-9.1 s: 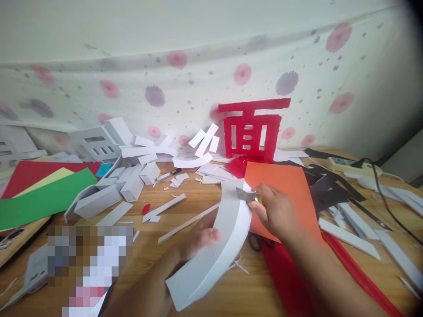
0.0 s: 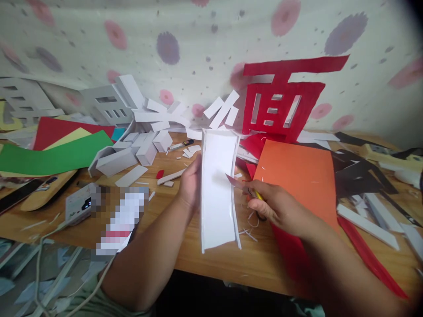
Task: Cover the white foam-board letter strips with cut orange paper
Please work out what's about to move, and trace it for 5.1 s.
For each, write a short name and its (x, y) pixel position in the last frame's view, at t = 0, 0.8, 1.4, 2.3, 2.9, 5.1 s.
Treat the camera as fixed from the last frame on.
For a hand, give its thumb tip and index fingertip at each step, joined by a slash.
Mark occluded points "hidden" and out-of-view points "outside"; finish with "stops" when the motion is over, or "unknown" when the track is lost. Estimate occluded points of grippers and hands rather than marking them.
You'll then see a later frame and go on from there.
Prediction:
curved white foam-board letter stroke: (219, 192) (210, 187) (219, 197) (196, 177) hidden (397, 290)
yellow and black utility knife: (254, 193) (245, 208) (253, 187) outside outside outside
long thin white foam strip: hidden hidden (183, 201) (183, 201) (183, 201) (225, 182)
left hand: (203, 152)/(221, 150) (196, 148)/(218, 149) (216, 158)/(232, 160) (177, 139)/(197, 137) (199, 197)/(229, 201) (227, 213)/(233, 189)
right hand: (247, 201)/(247, 202) (238, 215)/(244, 214) (243, 190)/(247, 185) (391, 258)/(412, 274) (313, 257)/(300, 231) (358, 259)/(363, 223)

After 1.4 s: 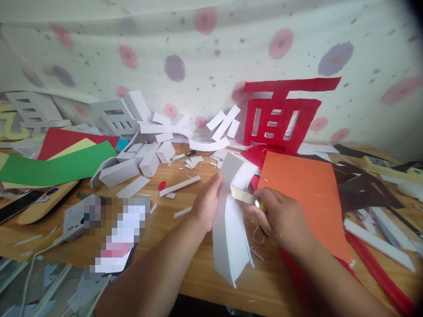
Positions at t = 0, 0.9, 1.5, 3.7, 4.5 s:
curved white foam-board letter stroke: (231, 218) (205, 194) hidden outside (238, 264)
yellow and black utility knife: (259, 203) outside outside stops
long thin white foam strip: (183, 212) (183, 212) (183, 212) (228, 196) (221, 177)
left hand: (220, 173)/(235, 174) (184, 154)/(202, 151) (205, 214)/(235, 218) (231, 229)/(236, 203) (203, 171)/(201, 160)
right hand: (248, 206)/(251, 200) (409, 283)/outside (326, 281)/(309, 251) (374, 285)/(374, 243) (251, 243)/(245, 220)

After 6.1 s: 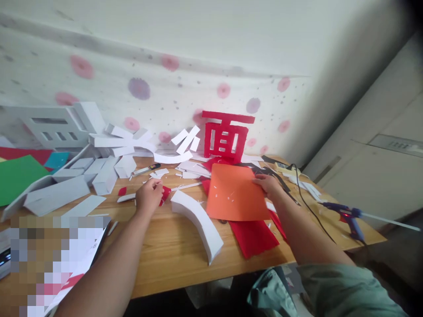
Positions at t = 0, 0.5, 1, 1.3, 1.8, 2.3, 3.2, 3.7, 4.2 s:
orange paper sheet: hidden (268, 189) (264, 185) (267, 191) (265, 203) (266, 201) (275, 197) (284, 193) (282, 201)
left hand: (161, 183)/(162, 184) (169, 175)/(170, 174) (292, 197)/(277, 188) (284, 200)/(276, 198) (285, 216)/(278, 212) (288, 219)/(278, 212) (283, 213)/(280, 214) (267, 197)/(266, 197) (262, 198)/(260, 200)

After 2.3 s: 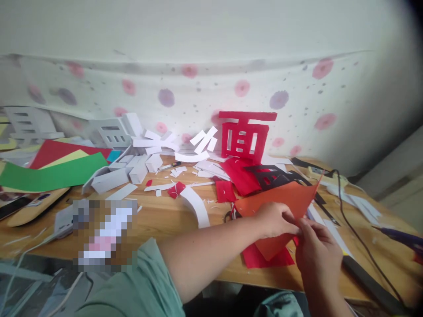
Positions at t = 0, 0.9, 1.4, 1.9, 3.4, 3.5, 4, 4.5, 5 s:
orange paper sheet: (278, 210) (286, 206) (298, 203) (270, 208) (218, 229) (212, 228) (212, 232) (206, 228) (198, 236)
stack of orange paper sheets: hidden hidden (306, 222) hidden (268, 240) stops
left hand: (307, 236)/(295, 225) (300, 228)/(295, 228) (277, 204)/(276, 204) (260, 204)/(257, 206) (187, 198)/(185, 203) (188, 197)/(185, 203) (184, 196)/(183, 199) (181, 198)/(179, 199) (177, 191)/(179, 193)
right hand: (301, 219)/(303, 224) (304, 220)/(305, 220) (308, 226)/(321, 222) unknown

